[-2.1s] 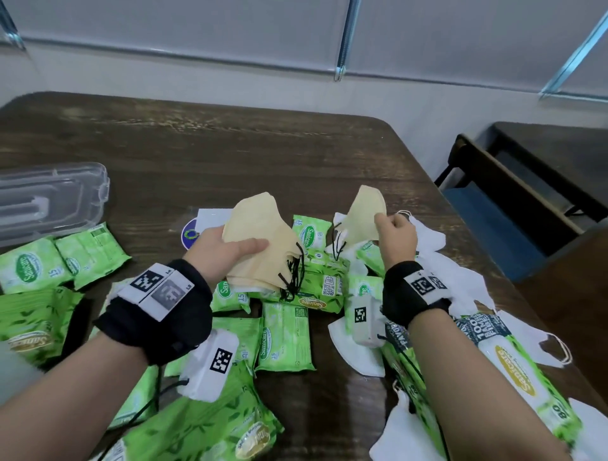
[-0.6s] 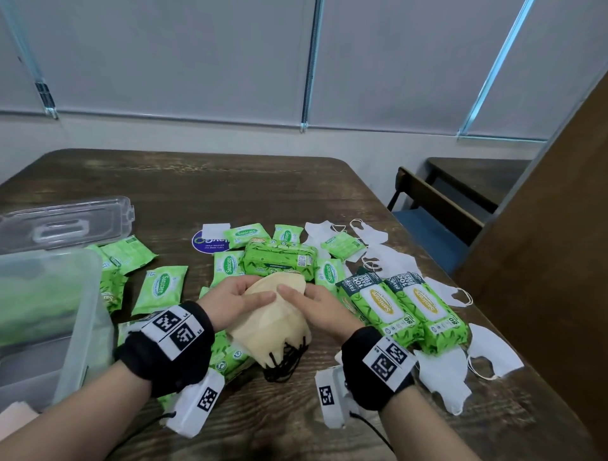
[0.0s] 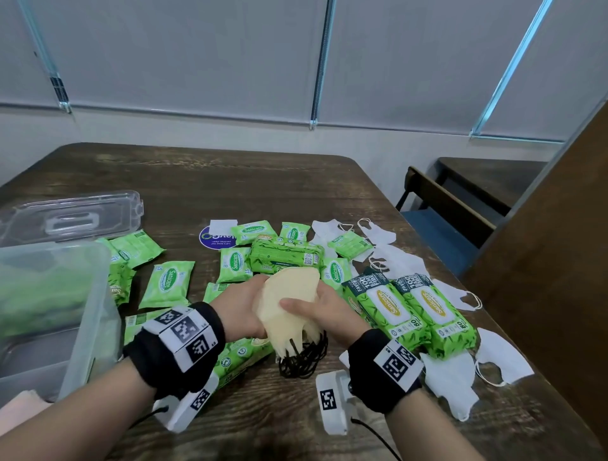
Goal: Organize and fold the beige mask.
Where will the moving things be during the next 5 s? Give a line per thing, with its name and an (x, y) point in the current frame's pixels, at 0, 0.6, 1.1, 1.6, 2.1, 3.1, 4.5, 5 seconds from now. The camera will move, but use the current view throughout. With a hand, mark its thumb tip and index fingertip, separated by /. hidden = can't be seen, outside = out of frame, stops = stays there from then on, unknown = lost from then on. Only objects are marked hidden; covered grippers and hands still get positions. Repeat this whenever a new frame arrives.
stack of beige masks with black loops: (290, 312) (276, 301) (269, 310) (277, 299) (284, 316) (300, 312) (287, 324) (292, 315)
white mask: (363, 361) (363, 361) (363, 361) (363, 361) (365, 364) hidden (315, 328) hidden
white mask: hidden hidden hidden hidden hidden (361, 358) (352, 343) (332, 289)
left hand: (273, 333)/(277, 282) (288, 298)/(286, 277) (281, 309)/(275, 293) (284, 296)/(283, 282) (288, 313)/(286, 295) (304, 296)/(302, 287) (292, 308)/(293, 300) (301, 303)/(303, 283)
right hand: (280, 298)/(286, 281) (285, 310)/(284, 296) (280, 328)/(282, 315) (344, 325)/(334, 320) (358, 344)/(352, 339) (310, 297)/(298, 290) (346, 326)/(353, 328) (318, 305)/(334, 287)

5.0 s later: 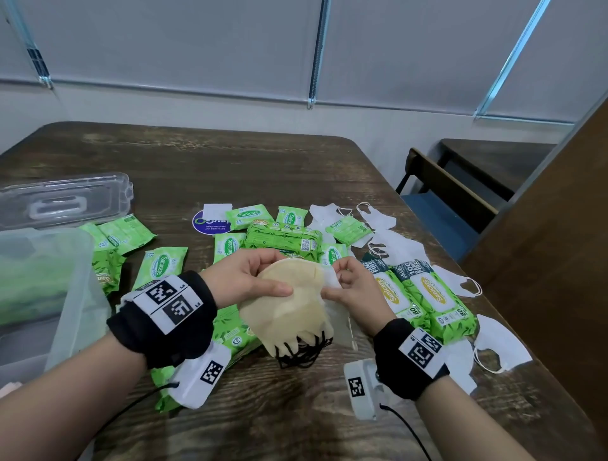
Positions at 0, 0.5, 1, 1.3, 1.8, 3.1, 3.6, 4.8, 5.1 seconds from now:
stack of beige masks with black loops: (288, 306) (293, 296) (289, 288) (303, 287) (307, 286) (285, 293) (300, 282) (271, 281) (270, 272)
left hand: (297, 296)/(299, 272) (293, 276)/(297, 261) (294, 261)/(292, 252) (296, 310)/(296, 252) (283, 334)/(299, 253) (292, 305)/(299, 272) (285, 293)/(282, 241) (281, 285)/(271, 270) (280, 278)/(273, 267)
right hand: (316, 294)/(332, 276) (310, 271)/(305, 267) (293, 276)/(293, 266) (302, 280)/(300, 263) (305, 296)/(305, 270) (278, 267)/(283, 258) (295, 265)/(297, 254) (304, 298)/(306, 293) (336, 302)/(338, 288)

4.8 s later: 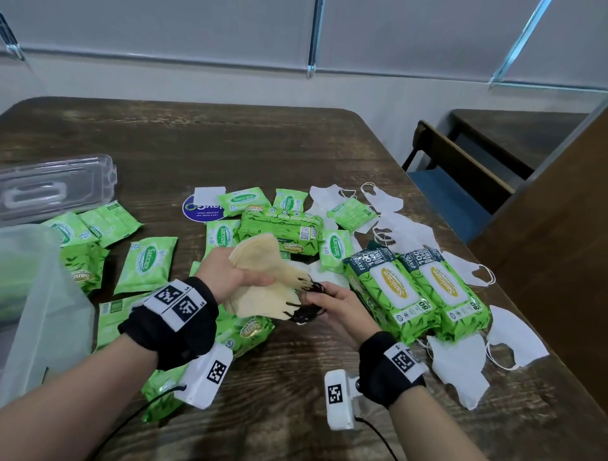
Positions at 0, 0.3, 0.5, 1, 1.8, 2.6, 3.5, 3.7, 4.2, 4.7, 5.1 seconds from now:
stack of beige masks with black loops: (265, 279) (262, 272) (265, 270) (268, 277) (286, 299) (293, 299) (270, 293) (231, 277) (37, 294) outside outside
left hand: (276, 285)/(265, 268) (273, 280)/(267, 263) (274, 280)/(269, 262) (272, 283)/(274, 266) (294, 289)/(287, 265) (286, 306)/(287, 286) (274, 308)/(272, 274) (232, 290)/(232, 257) (56, 304)/(33, 277) outside outside
right hand: (303, 298)/(304, 291) (338, 295)/(341, 279) (345, 287)/(340, 280) (334, 277)/(340, 279) (304, 264)/(291, 259) (296, 287)/(295, 260) (268, 295)/(271, 265) (272, 302)/(268, 279) (150, 294)/(142, 294) outside outside

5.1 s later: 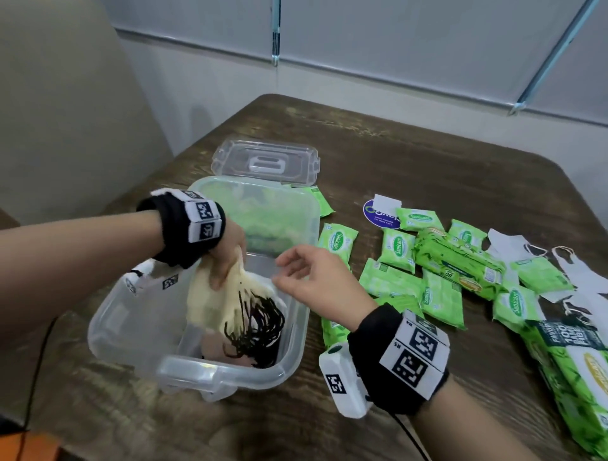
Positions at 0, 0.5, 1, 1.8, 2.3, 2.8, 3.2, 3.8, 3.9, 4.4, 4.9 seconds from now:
stack of beige masks with black loops: (224, 299) (235, 302) (222, 264) (223, 219) (186, 194) (190, 215) (196, 212) (171, 201) (173, 201) (218, 216) (223, 195)
stack of pink masks with black loops: (226, 350) (226, 350) (226, 350) (226, 350) (226, 350) (215, 325) (222, 320) (209, 269) (241, 243) (213, 208) (238, 202)
clear plastic storage box: (209, 290) (209, 290) (209, 290) (209, 290) (224, 295) (238, 302) (239, 311) stops
left hand: (218, 288)/(237, 274) (229, 289)/(244, 268) (201, 261)/(217, 242) (212, 217)/(224, 201) (176, 199)/(194, 174) (181, 213)/(203, 181) (184, 209)/(211, 181) (162, 191)/(173, 173) (153, 179)/(164, 168) (214, 195)/(233, 192) (225, 191)/(237, 137)
right hand: (274, 276)/(276, 262) (284, 263)/(307, 224) (243, 281)/(255, 279) (251, 233)/(259, 235) (213, 279)/(228, 276) (227, 318)/(231, 313) (232, 318)/(243, 308) (228, 254)/(235, 241) (245, 216)/(246, 220) (215, 192)/(224, 196) (242, 195)/(234, 176)

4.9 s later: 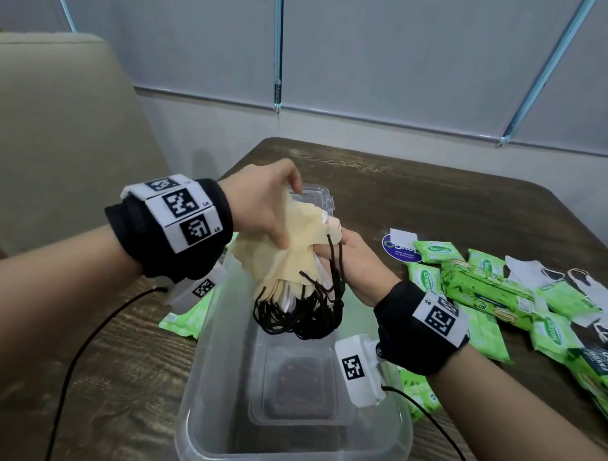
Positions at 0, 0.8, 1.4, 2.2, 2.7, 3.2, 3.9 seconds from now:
stack of beige masks with black loops: (287, 249) (290, 261) (301, 255) (298, 257) (301, 266) (303, 266) (316, 271)
left hand: (292, 246)/(300, 194) (293, 250)/(323, 199) (310, 244)/(318, 207) (295, 213)/(284, 209) (281, 166)/(289, 169) (313, 228)/(314, 228) (275, 298)/(287, 249)
right hand: (304, 248)/(295, 230) (305, 236)/(293, 235) (327, 224)/(303, 232) (328, 224)/(307, 232) (321, 233)/(317, 245) (328, 228)/(306, 239) (315, 270)/(297, 255)

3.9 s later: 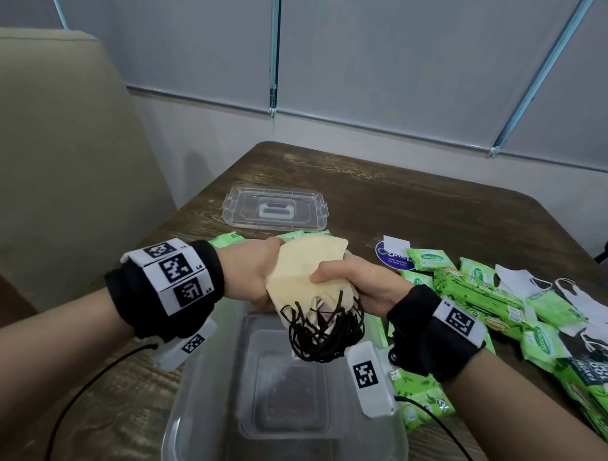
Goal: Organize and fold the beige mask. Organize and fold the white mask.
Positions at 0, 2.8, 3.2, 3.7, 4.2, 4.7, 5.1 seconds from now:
stack of beige masks with black loops: (310, 278) (261, 386) stops
clear plastic storage box: (287, 375) (289, 360) (342, 368) (444, 396) (474, 408) outside outside
left hand: (269, 308)/(282, 257) (320, 322)/(319, 330) (376, 303)/(367, 299) (439, 302)/(416, 297) (463, 309)/(437, 303) (576, 332)/(531, 301) outside
right hand: (311, 280)/(292, 264) (359, 339)/(372, 297) (428, 349)/(416, 335) outside outside outside outside

